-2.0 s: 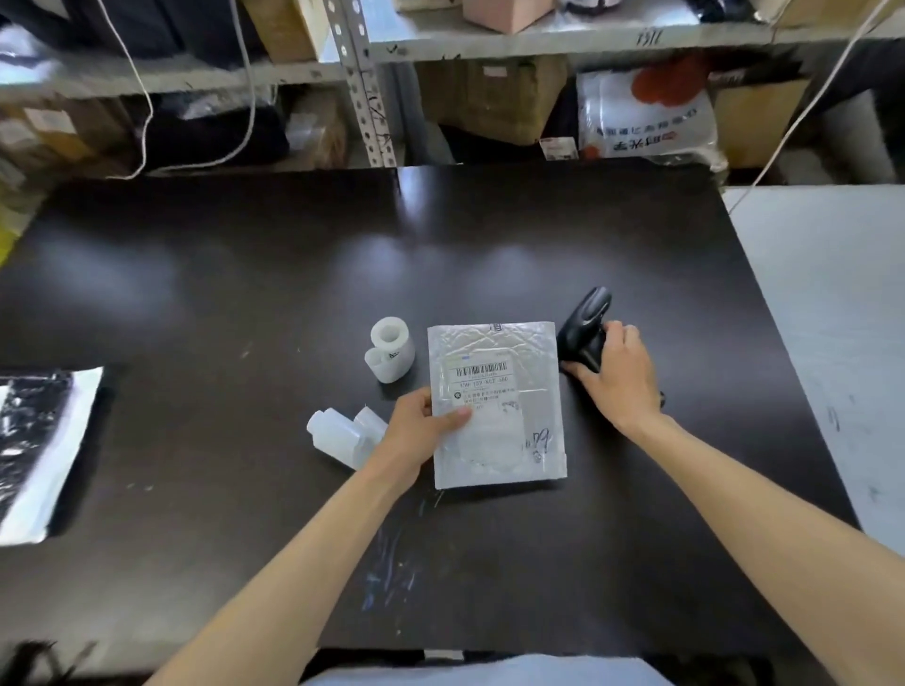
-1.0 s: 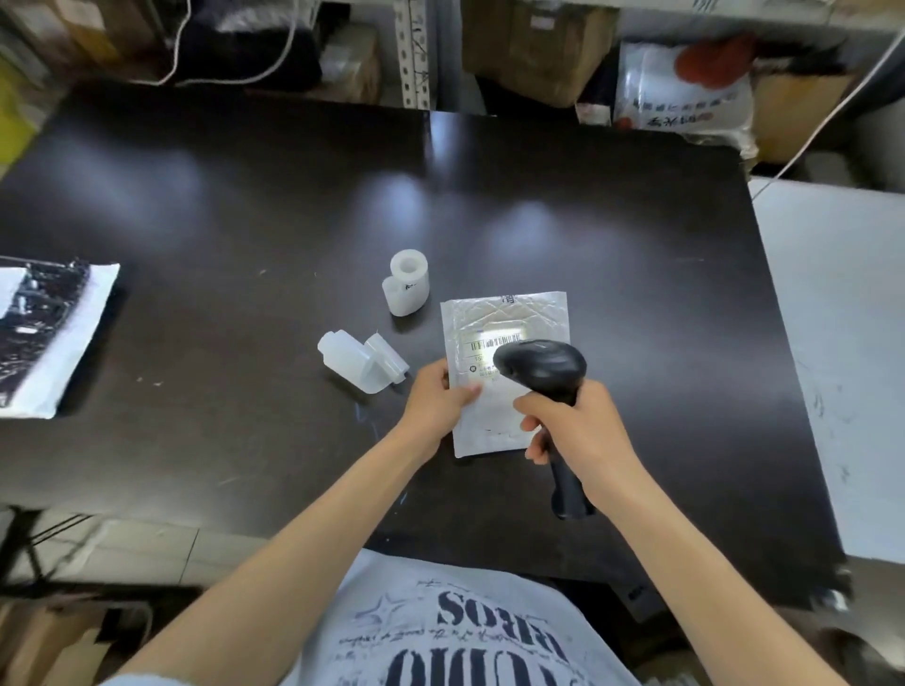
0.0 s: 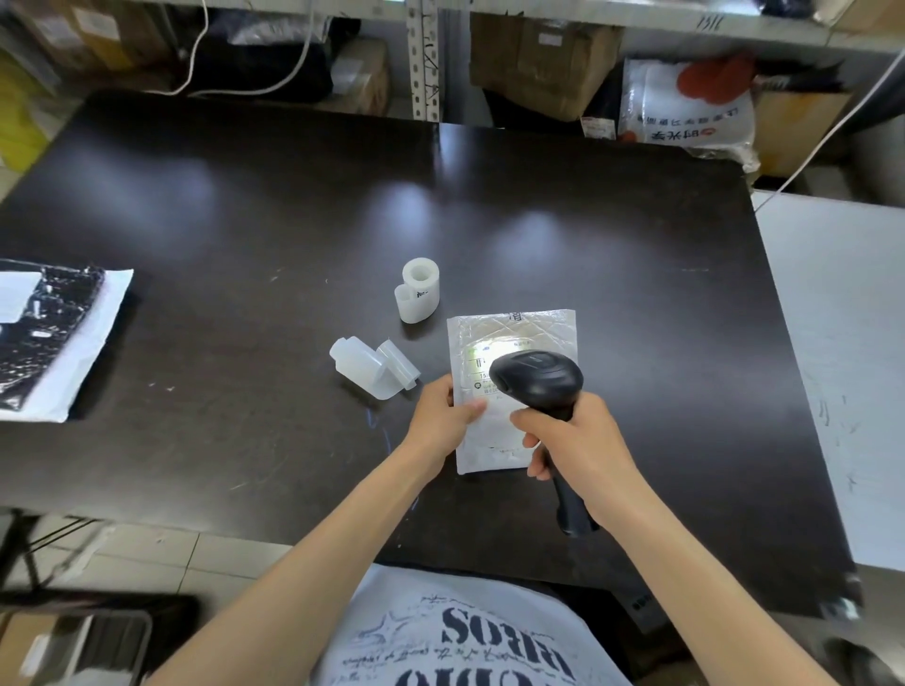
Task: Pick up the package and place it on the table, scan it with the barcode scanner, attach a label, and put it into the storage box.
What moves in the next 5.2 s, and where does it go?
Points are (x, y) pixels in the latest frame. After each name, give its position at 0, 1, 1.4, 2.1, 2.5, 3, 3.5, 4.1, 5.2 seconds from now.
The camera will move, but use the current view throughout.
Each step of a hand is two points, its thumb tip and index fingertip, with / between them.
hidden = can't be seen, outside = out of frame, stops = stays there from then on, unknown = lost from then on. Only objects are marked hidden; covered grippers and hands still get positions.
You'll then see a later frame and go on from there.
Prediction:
black barcode scanner: (554, 420) (604, 316) stops
white label roll: (419, 290) (426, 277) (462, 259) (488, 251) (481, 251) (474, 260) (461, 271) (457, 271) (414, 274)
white printed sticker label: hidden hidden hidden (499, 241) (493, 225) hidden hidden (498, 250) (494, 273)
left hand: (482, 394)/(474, 373) (451, 281)/(418, 258) (464, 248)/(463, 227) (490, 259)/(487, 223) (492, 243)/(481, 224) (502, 250)/(476, 238) (496, 273)/(460, 258) (462, 297)/(468, 251) (476, 262)/(485, 268)
right hand: (515, 412)/(520, 407) (575, 320)/(614, 304) (557, 287)/(600, 241) (491, 255)/(498, 240) (498, 241)/(503, 225) (502, 237)/(498, 236) (484, 240)/(485, 244) (511, 229)/(512, 251) (491, 288)/(505, 279)

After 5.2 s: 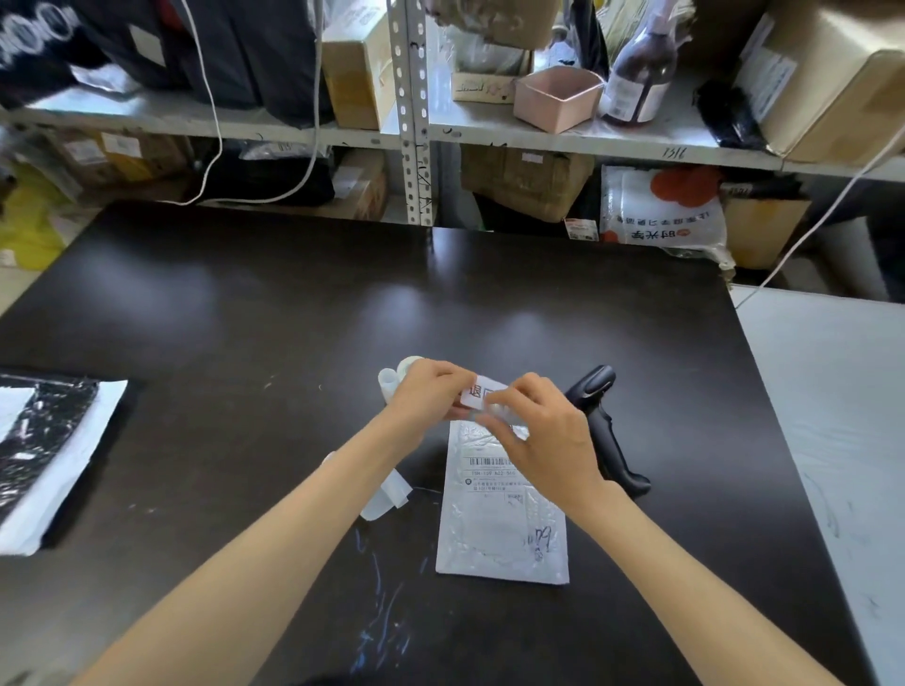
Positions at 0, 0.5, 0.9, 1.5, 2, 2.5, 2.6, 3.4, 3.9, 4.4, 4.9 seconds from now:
small white padded mailer: (503, 501) (503, 501) (502, 501) (515, 485) outside outside outside outside outside outside outside
white printed sticker label: (484, 395) (500, 478) (496, 503) (516, 484) outside outside outside outside outside outside outside
left hand: (466, 381)/(474, 389) (490, 467)/(478, 469) (494, 496)/(458, 481) (503, 471)/(468, 443) outside/(599, 683) outside outside outside outside outside outside
right hand: (481, 413)/(494, 402) (509, 475)/(529, 460) (504, 499)/(527, 479) (543, 479)/(567, 474) outside outside outside outside outside outside outside

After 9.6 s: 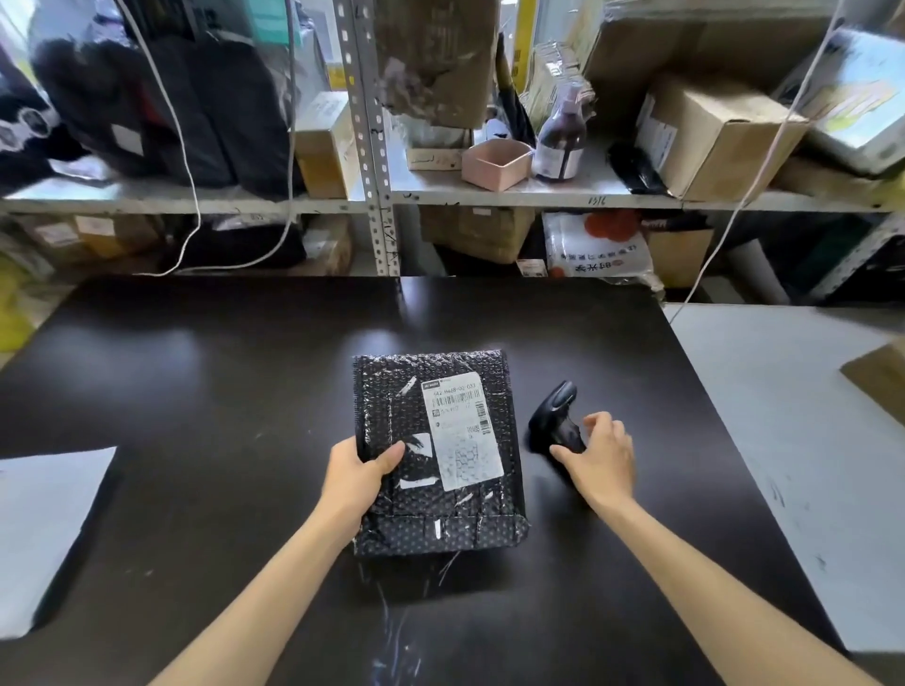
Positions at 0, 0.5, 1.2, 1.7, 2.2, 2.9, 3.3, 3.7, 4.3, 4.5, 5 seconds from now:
black barcode scanner: (564, 431) (564, 432) (540, 457) (538, 461) (539, 465) (602, 454) (583, 447) (581, 442) (581, 432) stops
white label roll: (386, 418) (386, 418) (386, 418) (386, 418) (386, 418) (386, 418) (386, 418) (399, 405) (471, 387) (468, 382) (451, 392)
black bubble mailer: (438, 453) (454, 445) (466, 463) (465, 464) (466, 465) (488, 486) (484, 498) (494, 504) stops
left hand: (400, 444)/(401, 439) (413, 442)/(414, 438) (432, 458)/(433, 452) (431, 458)/(431, 449) (430, 456)/(431, 448) (461, 469)/(426, 457) (444, 476)/(410, 450) (423, 406)/(384, 382) (460, 405)/(474, 370) (470, 400)/(467, 360) (463, 392)/(454, 382)
right hand: (554, 447)/(584, 429) (549, 442)/(574, 435) (516, 456)/(515, 460) (512, 458)/(513, 463) (511, 459)/(513, 468) (573, 452)/(603, 445) (558, 445)/(591, 436) (555, 444)/(588, 436) (481, 366)/(469, 373) (482, 358)/(472, 366) (452, 375)/(452, 369)

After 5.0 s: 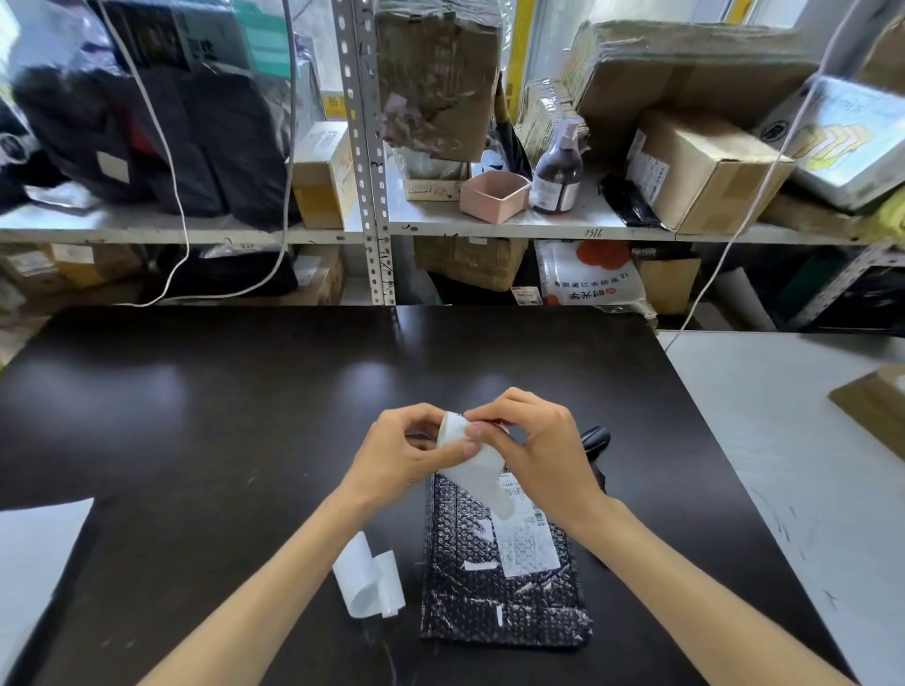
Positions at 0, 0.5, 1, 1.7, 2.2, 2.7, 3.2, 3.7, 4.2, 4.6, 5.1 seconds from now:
white label roll: (465, 443) (471, 438) (470, 442) (405, 441) (392, 446) stops
black bubble mailer: (503, 553) (503, 553) (503, 553) (503, 553) (503, 553) (503, 553) (503, 553) (503, 546) (503, 491) (500, 472) outside
white printed sticker label: (480, 418) (479, 423) (477, 428) (514, 426) (487, 416) (495, 435) (518, 525) (515, 540) (520, 487) (520, 469) outside
left hand: (481, 445)/(467, 430) (481, 442)/(472, 425) (478, 458)/(472, 424) (403, 440)/(411, 419) (481, 399)/(478, 429) (484, 416)/(488, 416) (513, 515)/(507, 514) (498, 528)/(449, 490) (456, 467)/(436, 462) (456, 436)/(425, 418) (596, 593)/(570, 544)
right hand: (467, 426)/(466, 418) (476, 409)/(477, 417) (482, 405)/(484, 417) (526, 398)/(524, 417) (495, 392)/(502, 407) (513, 424)/(520, 423) (519, 522)/(540, 507) (521, 532)/(568, 517) (521, 485)/(553, 459) (521, 467)/(562, 450) outside

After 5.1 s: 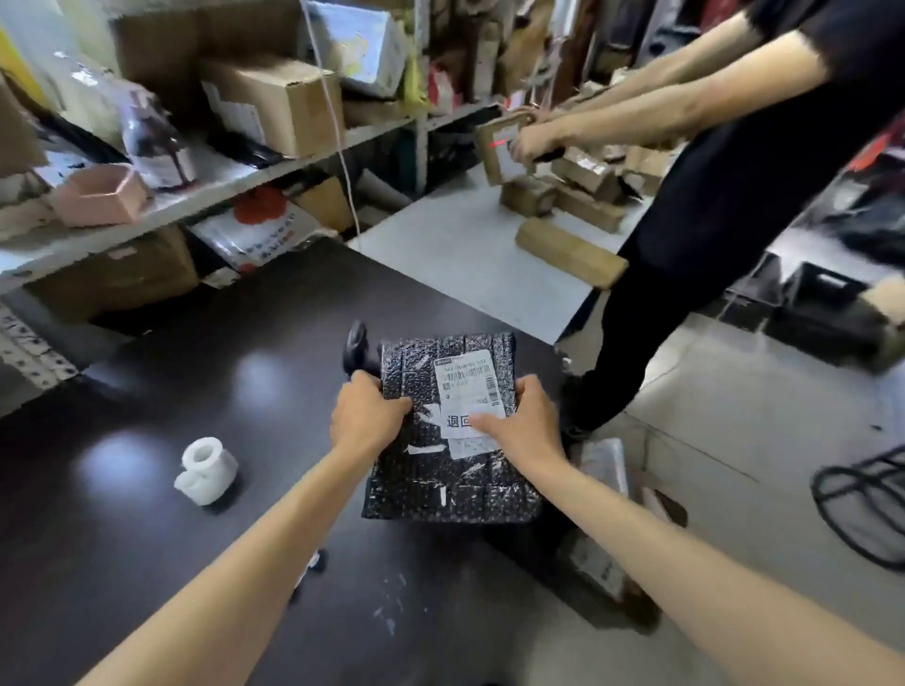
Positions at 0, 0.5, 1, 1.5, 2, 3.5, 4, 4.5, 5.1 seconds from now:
black bubble mailer: (451, 427) (721, 528) (709, 428) (688, 425) (623, 462) (574, 451) (574, 451) hidden hidden
white printed sticker label: (468, 421) (735, 529) (715, 436) (687, 434) (624, 476) hidden hidden hidden hidden
left hand: (409, 395)/(378, 388) (677, 470)/(640, 445) (674, 401)/(643, 392) (650, 407)/(627, 394) (599, 456)/(592, 441) (629, 273)/(611, 264) (346, 444)/(310, 451) outside outside
right hand: (470, 416)/(506, 394) (739, 527)/(795, 529) (728, 434)/(760, 435) (703, 433)/(724, 431) (633, 473)/(649, 472) (669, 267)/(677, 268) (401, 379)/(414, 366) outside outside

